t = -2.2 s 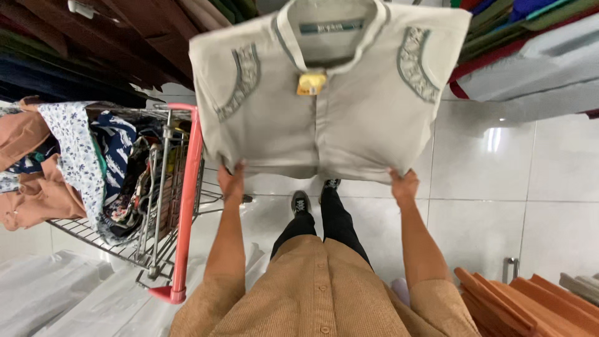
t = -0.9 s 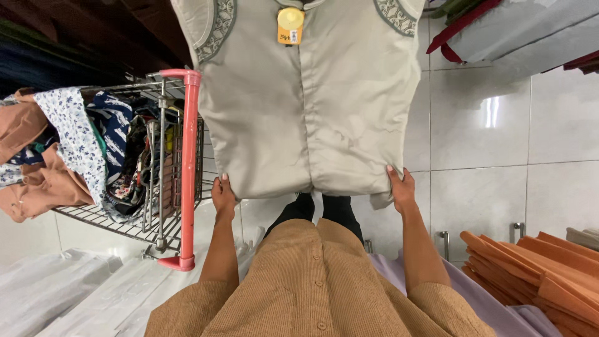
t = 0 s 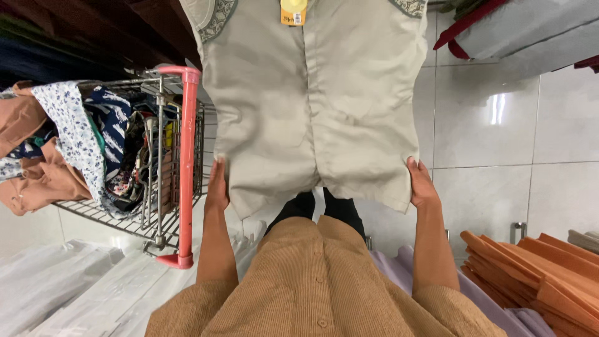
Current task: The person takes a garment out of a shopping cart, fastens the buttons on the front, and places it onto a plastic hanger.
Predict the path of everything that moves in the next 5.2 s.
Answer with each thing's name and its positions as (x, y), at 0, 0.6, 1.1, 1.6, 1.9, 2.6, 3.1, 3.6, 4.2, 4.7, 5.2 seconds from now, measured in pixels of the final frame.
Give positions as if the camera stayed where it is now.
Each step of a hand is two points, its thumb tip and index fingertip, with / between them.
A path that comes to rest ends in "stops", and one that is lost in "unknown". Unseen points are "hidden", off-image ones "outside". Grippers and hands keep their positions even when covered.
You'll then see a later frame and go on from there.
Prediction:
grey embroidered shirt on a hanger: (311, 89) (307, 87) (303, 63) (303, 63) outside (301, 14) (337, 96) (350, 107) (356, 103) (371, 86) (423, 64)
left hand: (220, 159)/(217, 159) (244, 187)/(241, 188) (244, 190)/(237, 190) (235, 108)/(236, 93) outside outside (272, 91)/(273, 91) (292, 101)/(294, 100) (309, 76)/(304, 75) (329, 51)/(328, 51) outside
right hand: (410, 157)/(408, 157) (385, 180)/(389, 179) (384, 189)/(387, 185) (401, 74)/(399, 68) outside outside (414, 70)/(418, 67) (442, 91)/(439, 100) (458, 68)/(451, 76) (446, 54)/(449, 49) outside

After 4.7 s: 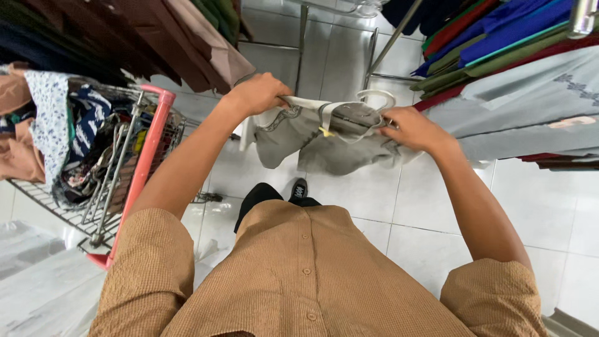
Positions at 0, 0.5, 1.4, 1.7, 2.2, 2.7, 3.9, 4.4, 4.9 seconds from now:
grey embroidered shirt on a hanger: (329, 140) (376, 132) outside outside outside outside outside stops
left hand: (286, 107)/(286, 106) (284, 63)/(292, 42) outside outside outside outside outside outside outside
right hand: (378, 131)/(383, 127) (427, 93)/(431, 95) outside outside outside outside outside outside outside

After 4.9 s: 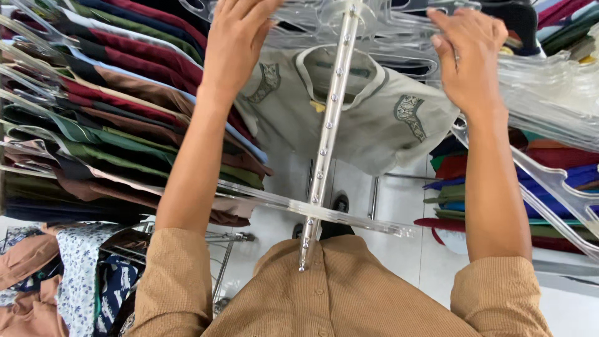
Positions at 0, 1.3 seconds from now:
left hand: (271, 16)/outside (291, 219)/(283, 203)
right hand: (438, 34)/(430, 14) (321, 223)/(343, 217)

